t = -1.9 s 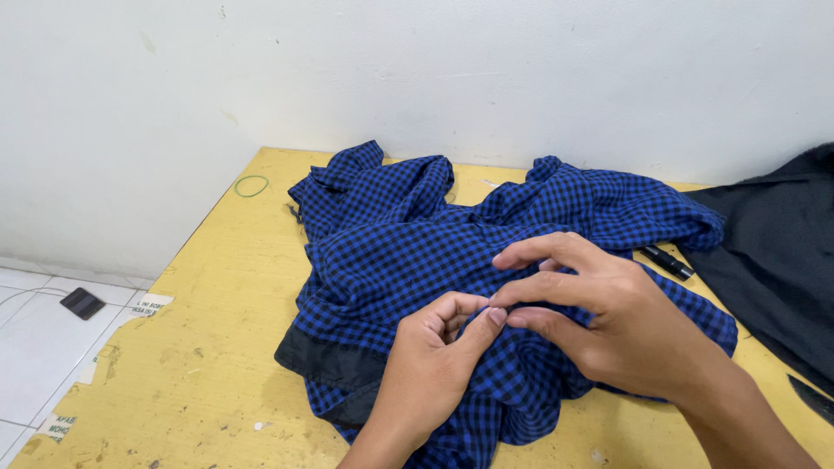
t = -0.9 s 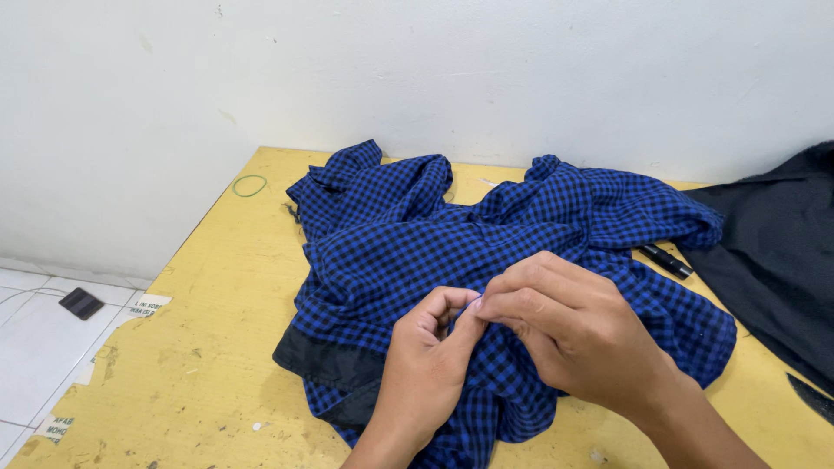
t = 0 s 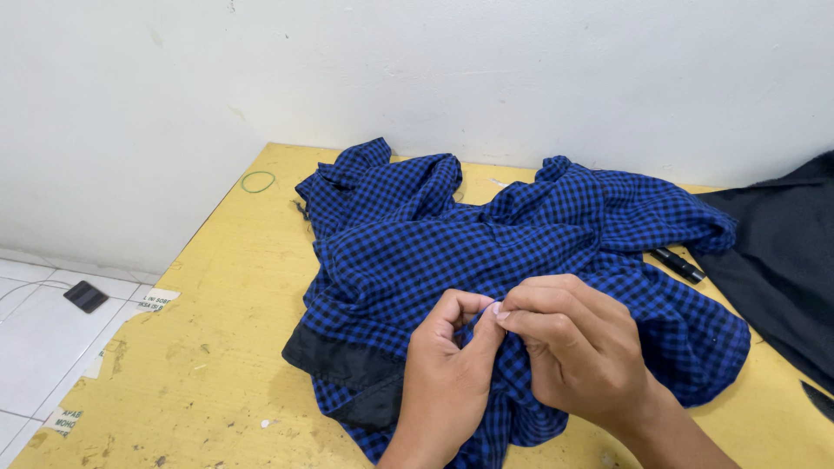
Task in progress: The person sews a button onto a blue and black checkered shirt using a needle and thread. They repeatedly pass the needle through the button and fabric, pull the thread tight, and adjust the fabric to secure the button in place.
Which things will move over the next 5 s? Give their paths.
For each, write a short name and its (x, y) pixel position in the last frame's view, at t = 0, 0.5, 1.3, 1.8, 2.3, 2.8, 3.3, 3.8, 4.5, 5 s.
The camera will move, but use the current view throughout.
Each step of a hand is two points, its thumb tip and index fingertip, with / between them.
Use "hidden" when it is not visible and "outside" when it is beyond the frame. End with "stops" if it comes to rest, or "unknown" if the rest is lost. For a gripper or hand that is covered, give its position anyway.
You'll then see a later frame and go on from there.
sewing needle with dark thread: (498, 309) (499, 312) (502, 310) (525, 276) (537, 275) (558, 266) (604, 241) (572, 266) (532, 295) (530, 312)
left hand: (501, 308)/(504, 315) (500, 309)/(500, 313) (502, 311)/(500, 319) (498, 307)/(495, 315) (496, 307)/(489, 314) (496, 308)/(487, 313) (492, 304)/(486, 313) (499, 309)/(492, 320) (501, 310)/(493, 318) (499, 309)/(489, 309)
right hand: (502, 311)/(514, 311) (506, 316)/(513, 315) (511, 314)/(518, 317) (545, 292)/(560, 281) (553, 291)/(554, 285) (579, 268)/(573, 265) (635, 236)/(611, 246) (629, 226)/(599, 211) (560, 305)/(555, 292) (547, 331)/(551, 324)

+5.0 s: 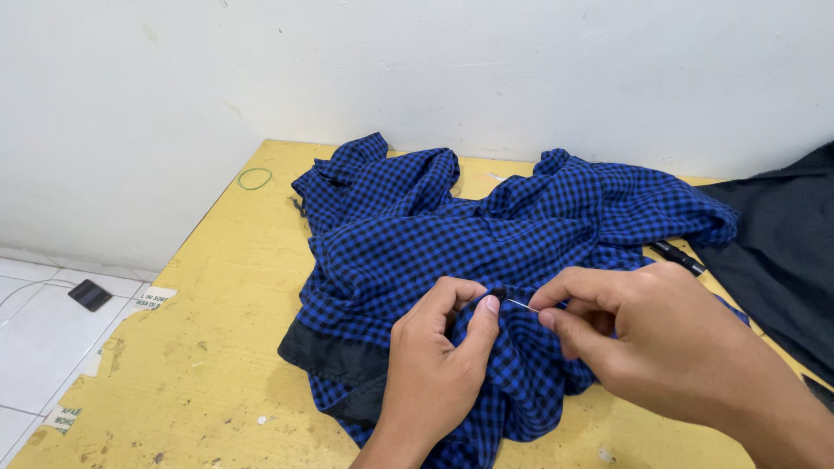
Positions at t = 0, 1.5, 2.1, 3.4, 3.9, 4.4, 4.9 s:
sewing needle with dark thread: (525, 306) (511, 302) (509, 304) (535, 294) (593, 228) (603, 214) (588, 215)
small black button: (499, 293) (504, 292) (499, 289) (534, 312) (537, 320) (540, 337) hidden
left hand: (493, 304)/(484, 303) (500, 309)/(491, 298) (495, 305)/(485, 286) (523, 323)/(523, 307) (526, 333)/(527, 312) (531, 352)/(537, 322) (540, 362)/(537, 339)
right hand: (542, 325)/(546, 318) (527, 319)/(535, 316) (523, 333)/(511, 303) (540, 274)/(539, 286) (609, 209)/(592, 220) (636, 197)/(616, 204) (608, 205)/(605, 209)

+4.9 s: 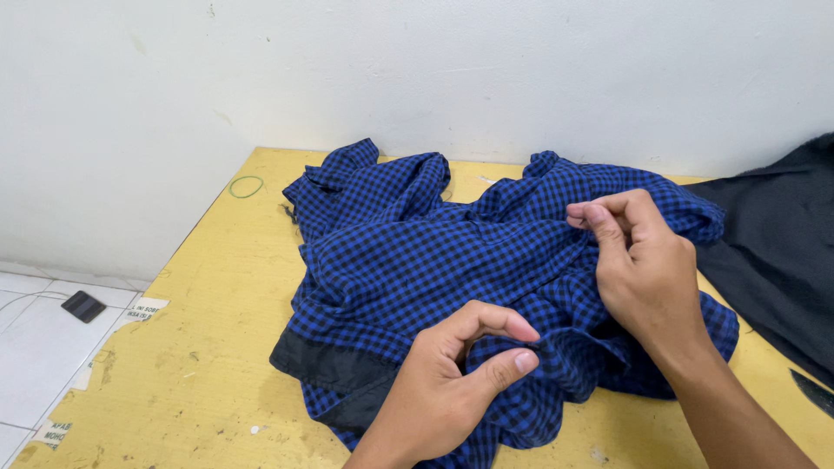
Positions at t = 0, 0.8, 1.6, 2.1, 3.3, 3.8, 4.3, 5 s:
sewing needle with dark thread: (577, 218) (563, 262) (561, 257) stops
left hand: (531, 365)/(528, 341) (519, 357)/(522, 340) (527, 353)/(513, 327) (522, 344)/(515, 344) (518, 350)/(517, 340) (519, 327)/(518, 336) (516, 330)/(514, 335) (518, 333)/(519, 322)
right hand: (596, 208)/(593, 212) (547, 350)/(522, 331) (540, 344)/(544, 337) (533, 340)/(538, 334) (537, 333)/(545, 323) (531, 332)/(540, 318) (530, 331)/(538, 310) (528, 326)/(525, 310)

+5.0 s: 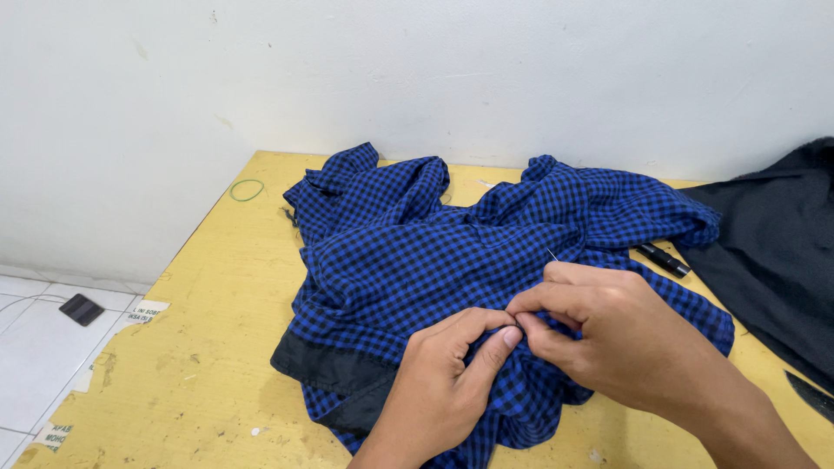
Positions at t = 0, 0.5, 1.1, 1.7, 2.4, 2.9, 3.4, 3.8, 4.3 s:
left hand: (513, 336)/(514, 324) (511, 332)/(513, 323) (493, 331)/(492, 327) (485, 324)/(487, 319) (494, 321)/(494, 311) (507, 329)/(505, 291) (504, 332)/(503, 317) (506, 331)/(515, 321) (519, 334)/(492, 288)
right hand: (523, 329)/(521, 312) (524, 328)/(521, 314) (504, 330)/(500, 304) (497, 327)/(496, 311) (535, 293)/(517, 285) (519, 313)/(496, 311) (529, 293)/(506, 300) (516, 301)/(491, 307) (522, 282)/(486, 264)

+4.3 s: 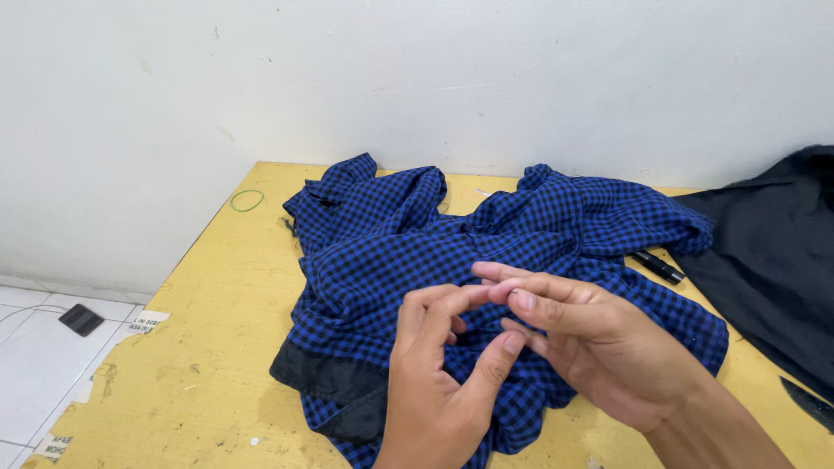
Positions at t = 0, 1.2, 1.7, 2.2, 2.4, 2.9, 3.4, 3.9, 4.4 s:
sewing needle with dark thread: hidden hidden hidden (509, 311) (510, 305) (475, 349) (472, 354) (472, 358) hidden
left hand: (514, 343)/(488, 298) (484, 344)/(477, 342) (471, 341)/(470, 348) (493, 324)/(506, 323) (487, 323)/(497, 320) (473, 311)/(483, 309) (476, 314)/(487, 313) (480, 325)/(486, 337) (495, 325)/(502, 336)
right hand: (518, 291)/(483, 273) (522, 298)/(509, 296) (529, 290)/(515, 293) (529, 294)/(512, 301) (537, 289)/(517, 296) (513, 302)/(491, 295) (513, 294)/(490, 301) (512, 345)/(507, 342) (515, 320)/(510, 305)

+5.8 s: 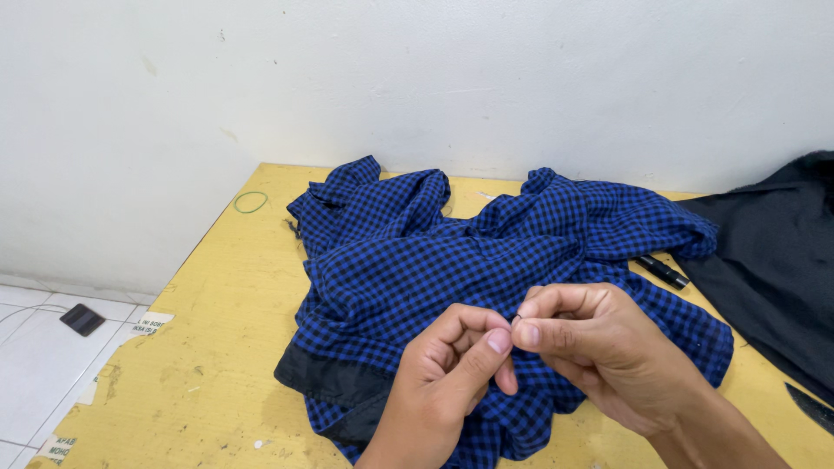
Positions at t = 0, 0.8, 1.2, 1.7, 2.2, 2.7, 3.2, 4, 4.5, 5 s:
sewing needle with dark thread: hidden hidden hidden hidden (483, 368) (482, 367) (482, 351) (481, 328) (465, 360) (575, 315)
left hand: (497, 337)/(509, 337) (492, 329)/(496, 327) (498, 329)/(498, 327) (502, 334)/(501, 334) (486, 328)/(490, 331) (487, 328)/(489, 335) (495, 334)/(494, 343) (463, 334)/(468, 310) (485, 355)/(466, 321) (582, 372)/(539, 320)
right hand: (529, 324)/(529, 329) (516, 340)/(528, 337) (521, 341)/(538, 339) (520, 347)/(522, 324) (531, 365)/(504, 314) (533, 382)/(492, 313) (565, 359)/(526, 282) (643, 294)/(622, 251) (507, 360)/(500, 342) (622, 336)/(609, 330)

